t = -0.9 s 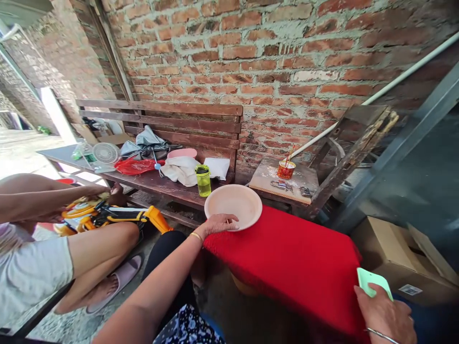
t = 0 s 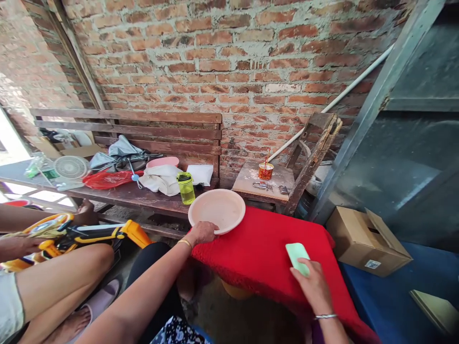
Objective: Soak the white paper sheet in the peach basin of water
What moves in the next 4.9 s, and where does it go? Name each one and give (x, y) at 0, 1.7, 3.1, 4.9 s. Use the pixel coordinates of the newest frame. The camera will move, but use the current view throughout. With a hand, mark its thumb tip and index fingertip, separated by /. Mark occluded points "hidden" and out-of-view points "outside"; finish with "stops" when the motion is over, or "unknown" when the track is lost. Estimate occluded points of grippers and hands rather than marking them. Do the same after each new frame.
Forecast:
mint green scrub brush: (298, 258) (325, 241) (267, 224) hidden
right hand: (295, 269)/(296, 263) (317, 245)/(322, 246) (264, 231)/(265, 227) unknown

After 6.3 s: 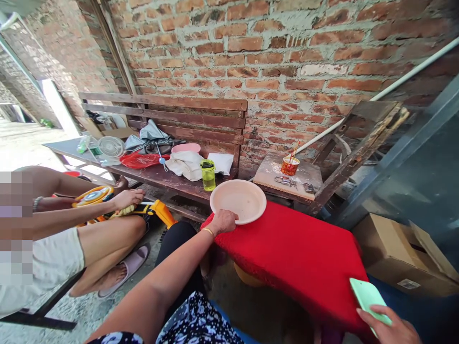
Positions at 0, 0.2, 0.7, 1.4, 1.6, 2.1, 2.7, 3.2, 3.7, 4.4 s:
mint green scrub brush: hidden hidden (333, 271) (353, 291) (394, 311) (288, 251) (380, 293) (325, 259) (333, 262) (272, 239)

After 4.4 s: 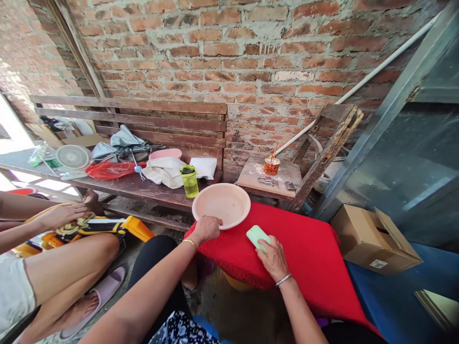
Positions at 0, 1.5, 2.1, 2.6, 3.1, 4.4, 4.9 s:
mint green scrub brush: (259, 239) (280, 261) (299, 255) (264, 244) (348, 261) (316, 245) (276, 235)
right hand: (261, 248)/(259, 242) (283, 272)/(282, 265) (295, 263)/(299, 260) (266, 256)/(265, 247) (335, 257)/(346, 264) (310, 250)/(316, 249) (276, 246)/(278, 240)

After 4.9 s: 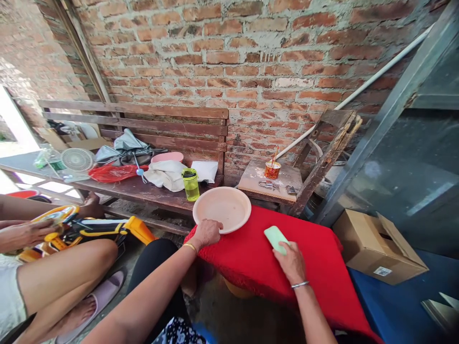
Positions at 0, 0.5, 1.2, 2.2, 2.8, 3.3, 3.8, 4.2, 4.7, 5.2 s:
mint green scrub brush: (277, 240) (353, 264) (294, 239) (260, 239) (338, 251) (259, 235) (348, 254) (275, 246) (346, 274) (264, 264)
right hand: (277, 251)/(279, 246) (340, 260)/(350, 267) (292, 248)/(295, 244) (262, 251)/(262, 245) (327, 252)/(329, 251) (261, 247)/(260, 242) (341, 255)/(346, 260) (274, 253)/(277, 252) (335, 272)/(341, 280) (263, 276)/(266, 273)

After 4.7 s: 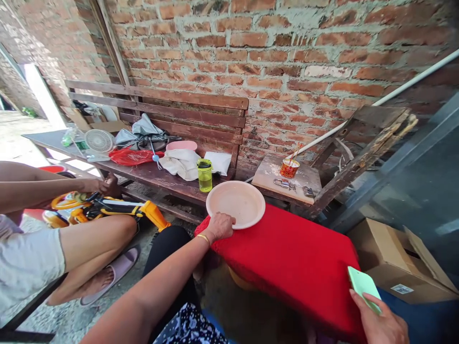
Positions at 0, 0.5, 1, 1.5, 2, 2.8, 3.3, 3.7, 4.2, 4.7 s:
mint green scrub brush: (364, 289) (275, 266) (377, 303) (347, 291) (279, 261) (387, 315) (385, 303) (283, 269) (284, 288) (249, 252)
left hand: (230, 229)/(233, 225) (230, 228)/(232, 226) (230, 228)/(232, 226) (230, 228)/(232, 225) (231, 228)/(233, 225) (231, 228)/(232, 225) (231, 228)/(233, 226) (234, 231)/(240, 216) (275, 314)/(287, 282) (247, 266)/(248, 249)
right hand: (352, 285)/(357, 294) (274, 277)/(277, 274) (364, 301)/(369, 306) (341, 298)/(345, 300) (275, 272)/(279, 271) (371, 312)/(382, 322) (365, 296)/(373, 305) (283, 282)/(285, 276) (284, 300)/(285, 294) (301, 275)/(301, 273)

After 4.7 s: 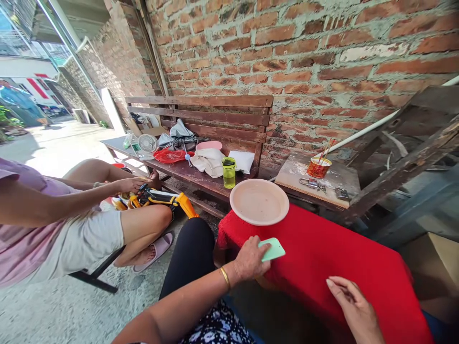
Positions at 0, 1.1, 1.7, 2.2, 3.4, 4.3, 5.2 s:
mint green scrub brush: (270, 249) (288, 253) (287, 238) (302, 239) (296, 220) (341, 238) (338, 239)
left hand: (268, 263)/(269, 247) (285, 268)/(284, 247) (287, 250)/(285, 234) (300, 252)/(298, 235) (302, 231)/(297, 220) (342, 248)/(334, 234) (340, 251)/(333, 237)
right hand: (329, 282)/(329, 282) (332, 291)/(332, 288) (330, 294)/(328, 288) (331, 297)/(329, 290) (332, 300)/(327, 291) (329, 301)/(325, 295) (360, 292)/(371, 286)

